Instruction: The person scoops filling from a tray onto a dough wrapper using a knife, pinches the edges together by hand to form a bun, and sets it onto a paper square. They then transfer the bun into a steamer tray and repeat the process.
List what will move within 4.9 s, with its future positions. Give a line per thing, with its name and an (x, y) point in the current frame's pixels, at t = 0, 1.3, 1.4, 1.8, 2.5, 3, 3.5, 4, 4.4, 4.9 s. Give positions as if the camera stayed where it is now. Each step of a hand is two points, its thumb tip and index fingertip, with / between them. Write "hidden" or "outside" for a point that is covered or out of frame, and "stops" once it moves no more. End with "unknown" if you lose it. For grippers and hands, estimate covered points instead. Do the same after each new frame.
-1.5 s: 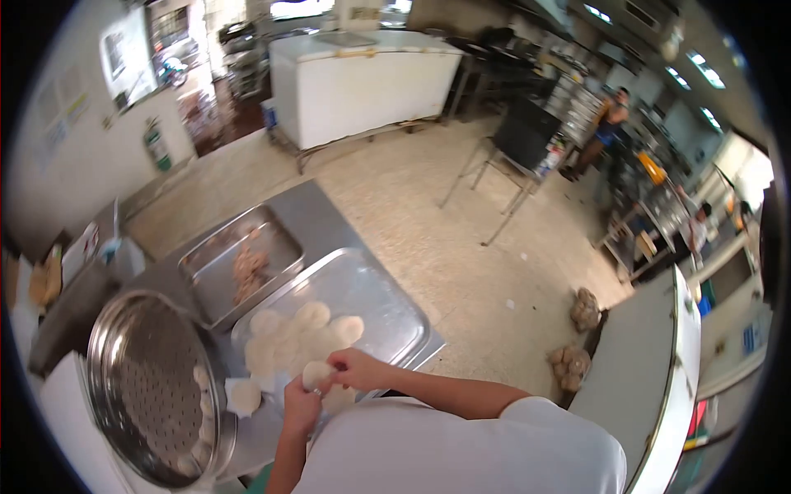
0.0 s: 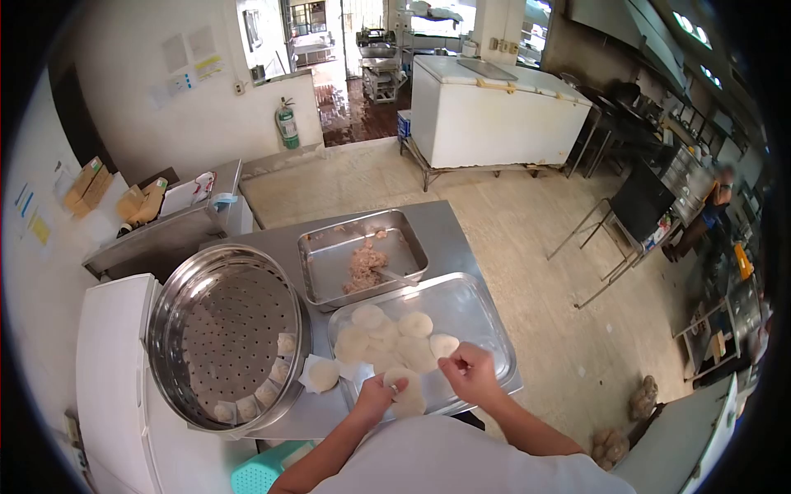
round dough wrapper / bun: (404, 390) (389, 376) (383, 379) (395, 387) (384, 372) (373, 363) (369, 355) (368, 354) (364, 348) (347, 273)
metal knife: (392, 274) (392, 274) (392, 274) (392, 274) (392, 274) (371, 241) (369, 261) (365, 279) stops
left hand: (406, 382)/(407, 380) (385, 370)/(389, 365) (381, 373)/(383, 367) (391, 380)/(392, 375) (386, 366)/(384, 363) (373, 352)/(380, 351) (371, 343)/(381, 344) (368, 343)/(380, 343) (354, 336)/(370, 335) (326, 272)/(338, 259)
right hand: (441, 362)/(454, 368) (426, 390)/(421, 376) (422, 397)/(414, 383) (425, 387)/(428, 377) (394, 272)/(394, 267) (390, 242)/(389, 240) (387, 256)/(384, 257) (383, 273)/(380, 276) (381, 276)/(378, 279) (391, 305)/(372, 286)

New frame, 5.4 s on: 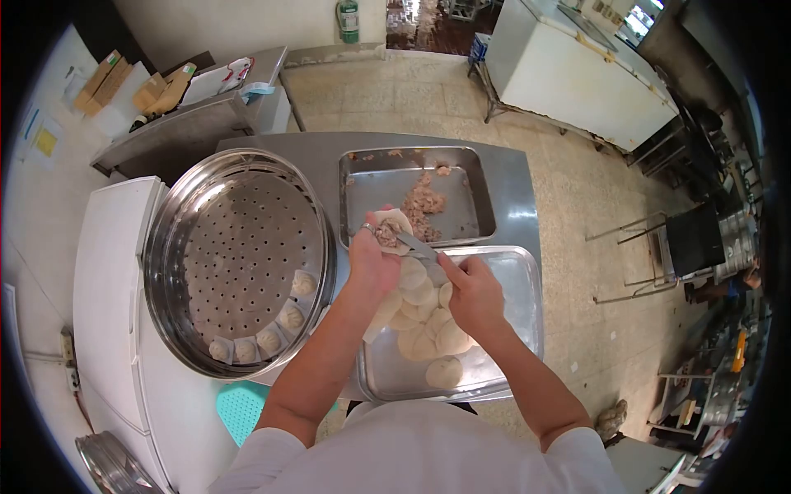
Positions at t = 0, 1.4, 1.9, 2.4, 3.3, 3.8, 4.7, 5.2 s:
round dough wrapper / bun: (392, 231) (381, 222) (369, 230) (383, 265) (364, 317) (397, 364) (496, 425) (443, 426)
metal knife: (420, 248) (414, 238) (455, 275) (417, 269) (433, 233) stops
left hand: (369, 215)/(390, 209) (362, 215)/(373, 209) (341, 215)/(363, 210) (350, 235)/(387, 242) (373, 322)/(373, 300) (408, 362)/(408, 346) (495, 431)/(503, 415) (452, 428)/(450, 412)
right hand: (456, 280)/(440, 255) (440, 272)/(430, 252) (473, 306)/(462, 294) (465, 297)/(439, 278) (444, 259)/(446, 257) (483, 381)/(483, 380) (513, 428)/(503, 431) (461, 427)/(456, 431)

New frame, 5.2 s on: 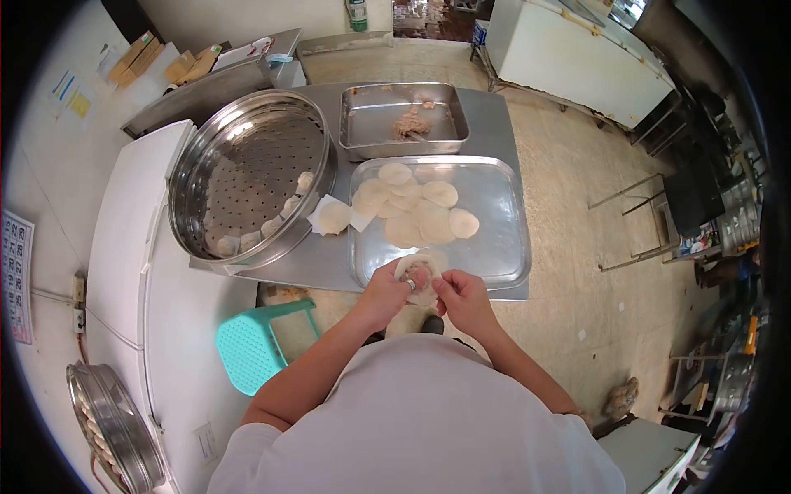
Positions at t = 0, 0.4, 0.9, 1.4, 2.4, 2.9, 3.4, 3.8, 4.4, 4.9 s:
round dough wrapper / bun: (418, 278) (394, 271) (387, 265) (398, 269) (409, 272) (410, 270) (411, 279) (416, 264) (417, 254) (409, 255)
left hand: (425, 274)/(426, 266) (399, 266)/(405, 261) (392, 256)/(401, 259) (408, 269)/(411, 272) (417, 275)/(421, 276) (418, 268)/(424, 269) (414, 284)/(424, 279) (415, 256)/(423, 256) (404, 223)/(421, 249) (391, 219)/(414, 254)
right hand: (436, 279)/(433, 289) (413, 270)/(409, 274) (408, 268)/(408, 270) (418, 270)/(420, 269) (429, 274)/(433, 276) (425, 270)/(429, 267) (423, 278)/(426, 277) (430, 269)/(432, 267) (424, 257)/(427, 255) (416, 261)/(420, 259)

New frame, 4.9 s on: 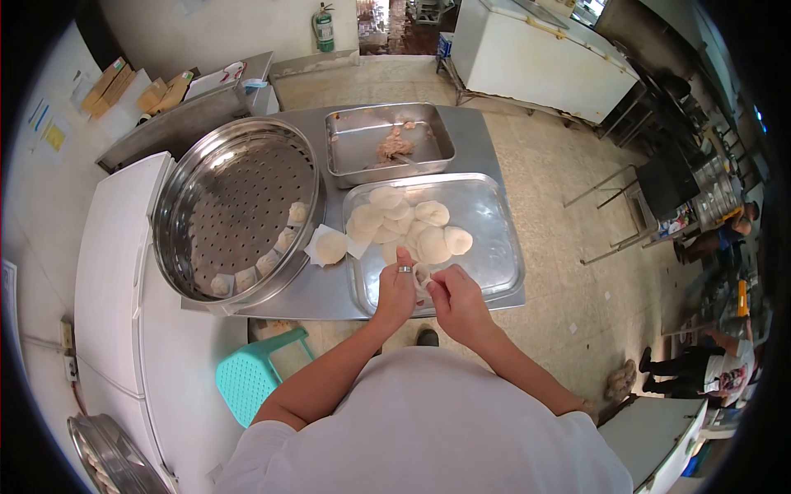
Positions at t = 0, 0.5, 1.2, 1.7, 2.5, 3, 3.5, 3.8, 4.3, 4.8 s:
round dough wrapper / bun: (423, 279) (422, 281) (424, 281) (418, 278) (410, 278) (409, 277) (410, 285) (412, 292) stops
left hand: (402, 247)/(424, 277) (405, 248)/(423, 277) (415, 245)/(426, 272) (402, 232)/(429, 268) (382, 223)/(421, 270) (380, 221)/(422, 266) (377, 231)/(421, 277) (382, 235)/(426, 283) (385, 244)/(429, 288) (387, 244)/(425, 284)

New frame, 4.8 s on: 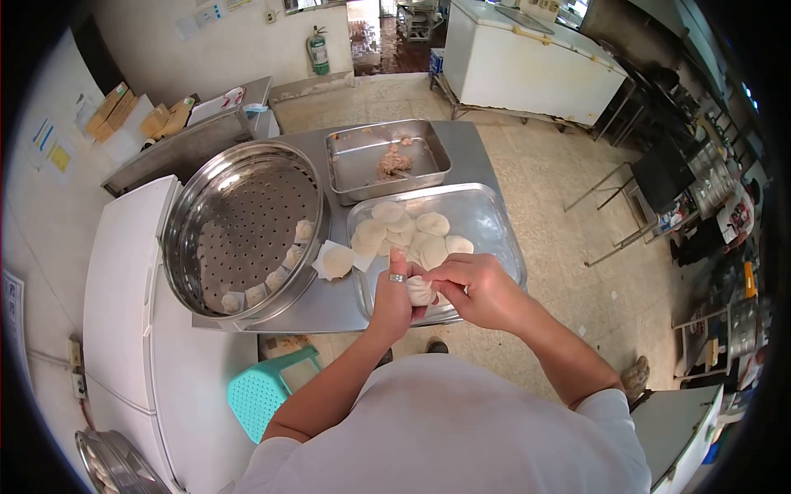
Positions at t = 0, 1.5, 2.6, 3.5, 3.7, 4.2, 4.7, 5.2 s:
round dough wrapper / bun: (420, 290) (423, 287) (534, 290) (425, 256) (415, 254) (437, 222) (466, 233) (501, 240)
left hand: (389, 249)/(428, 285) (389, 246)/(431, 278) (516, 249)/(542, 273) (406, 214)/(446, 238) (398, 213)/(439, 240) (417, 223)/(431, 238) (447, 223)/(457, 240) (487, 227)/(492, 245)
right hand: (440, 287)/(429, 281) (435, 286)/(438, 282) (540, 307)/(550, 279) (425, 262)/(422, 233) (410, 261)/(409, 231) (428, 215)/(432, 211) (470, 218)/(465, 217) (509, 226)/(500, 226)

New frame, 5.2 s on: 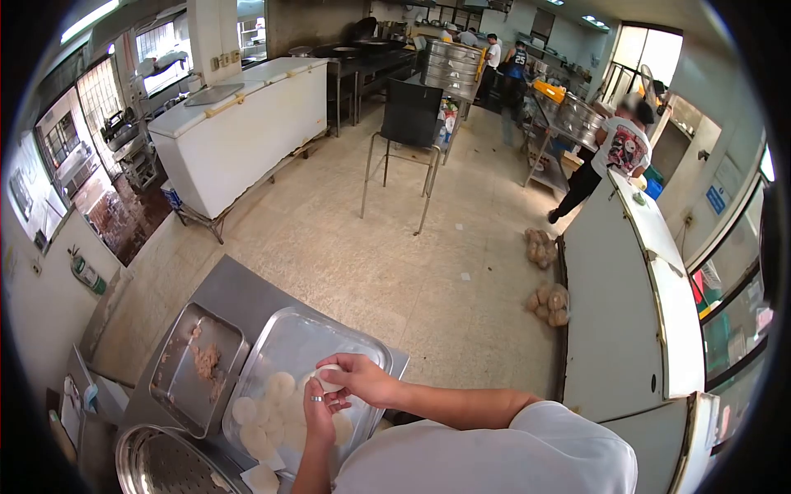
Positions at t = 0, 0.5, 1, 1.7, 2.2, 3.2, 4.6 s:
round dough wrapper / bun: (330, 377) (330, 380) (324, 378) (311, 396) (331, 414) (341, 419) (341, 412)
left hand: (310, 379)/(330, 378) (307, 378)/(337, 372) (305, 385)/(332, 372) (271, 424)/(282, 415) (228, 459)/(221, 456) (278, 466)/(263, 462) (277, 464)/(268, 456)
right hand: (322, 370)/(317, 370) (329, 384)/(320, 377) (323, 377)/(313, 375) (314, 380)/(290, 392) (326, 417)/(321, 411) (339, 425)/(332, 419) (340, 418)/(332, 410)

